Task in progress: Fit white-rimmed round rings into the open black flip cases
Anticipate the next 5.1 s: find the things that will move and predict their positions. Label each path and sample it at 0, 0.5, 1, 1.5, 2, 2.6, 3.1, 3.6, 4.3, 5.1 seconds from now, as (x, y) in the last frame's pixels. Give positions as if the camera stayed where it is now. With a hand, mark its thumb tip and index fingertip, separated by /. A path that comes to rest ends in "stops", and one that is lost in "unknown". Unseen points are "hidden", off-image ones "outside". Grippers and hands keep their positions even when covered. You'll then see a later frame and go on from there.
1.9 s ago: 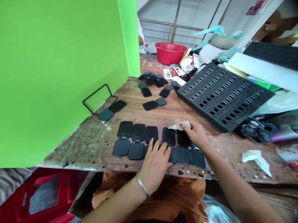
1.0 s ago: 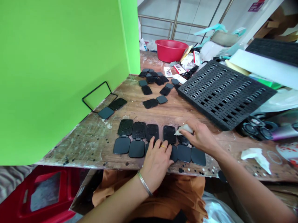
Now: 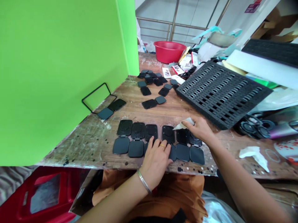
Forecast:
small translucent glue bottle: (185, 124) (174, 123) (164, 120) (165, 123) (155, 119) (159, 120) (149, 118) (141, 125) (153, 116) (138, 117)
left hand: (173, 160)/(172, 147) (155, 159)/(153, 143) (155, 160)/(153, 144) (156, 160)/(154, 144) (156, 161)/(154, 144) (141, 156)/(138, 141) (142, 158)/(139, 142) (143, 157)/(139, 142) (129, 153)/(128, 139) (127, 157)/(127, 143)
right hand: (183, 122)/(189, 127) (174, 121)/(174, 125) (162, 117)/(164, 121) (160, 125)/(166, 127) (152, 118)/(157, 123) (158, 117)/(160, 121) (146, 115)/(152, 118) (138, 125)/(144, 128) (148, 114)/(152, 117) (135, 117)/(139, 118)

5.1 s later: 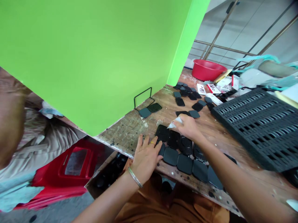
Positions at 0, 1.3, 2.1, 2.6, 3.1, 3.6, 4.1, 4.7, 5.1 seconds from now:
small translucent glue bottle: (176, 123) (229, 157) outside outside stops
white-rimmed round ring: hidden hidden hidden hidden hidden (252, 148) (239, 157) (236, 158) (236, 158)
left hand: (162, 155)/(162, 143) (163, 149)/(165, 139) (240, 191)/(240, 173) (240, 192)/(237, 174) (240, 193)/(234, 174) (234, 185)/(232, 166) (229, 172)/(230, 157) (232, 173)/(228, 159) (227, 171)/(225, 158)
right hand: (175, 122)/(178, 124) (233, 164)/(226, 157) (292, 191)/outside (289, 162)/(281, 161) (231, 118)/(229, 118) (251, 152)/(247, 151) (238, 165)/(231, 162) (241, 155)/(235, 153) (237, 117)/(233, 117)

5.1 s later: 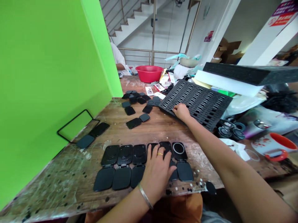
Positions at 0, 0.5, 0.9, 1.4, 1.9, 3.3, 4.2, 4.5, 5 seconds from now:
white-rimmed round ring: hidden (168, 122) (166, 146) (166, 149) stops
left hand: (174, 166)/(171, 153) (161, 168)/(160, 157) (166, 169)/(164, 158) (166, 164)/(164, 152) (152, 168)/(152, 158) (151, 163)/(149, 152) (146, 168)/(146, 156) (137, 175)/(137, 163) (138, 179)/(138, 167)
right hand: (175, 109)/(174, 110) (172, 121)/(171, 122) (172, 152)/(168, 153) (175, 135)/(172, 135) (175, 107)/(174, 108) (158, 150)/(155, 150) (176, 106)/(176, 107) (175, 104)/(175, 104) (145, 155)/(143, 157)

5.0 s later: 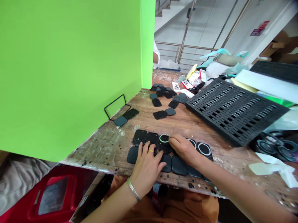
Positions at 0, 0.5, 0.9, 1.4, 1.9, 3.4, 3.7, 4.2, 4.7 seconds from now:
white-rimmed round ring: hidden hidden hidden hidden (154, 133) (152, 138) (152, 138) hidden hidden
white-rimmed round ring: hidden hidden hidden hidden hidden hidden (175, 110) (139, 136) (140, 135)
left hand: (164, 162)/(164, 152) (165, 161)/(164, 153) (163, 151)/(164, 143) (165, 154)/(165, 144) (152, 159)/(150, 147) (143, 150)/(141, 140) (139, 154)/(140, 144) (140, 155)/(140, 144) (138, 151)/(139, 142)
right hand: (172, 144)/(169, 145) (173, 145)/(167, 146) (204, 109)/(201, 110) (209, 103)/(207, 104) (161, 136)/(158, 137) (208, 102)/(209, 103) (180, 111)/(180, 113) (146, 140)/(144, 142) (146, 137)/(142, 137)

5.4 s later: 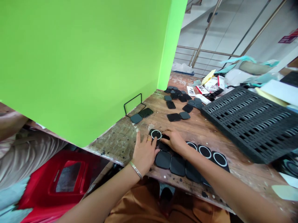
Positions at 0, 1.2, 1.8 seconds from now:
left hand: (159, 149)/(157, 137) (149, 147)/(144, 137) (152, 149)/(148, 138)
right hand: (160, 138)/(160, 136) (155, 138)/(155, 137) (155, 136)/(150, 131)

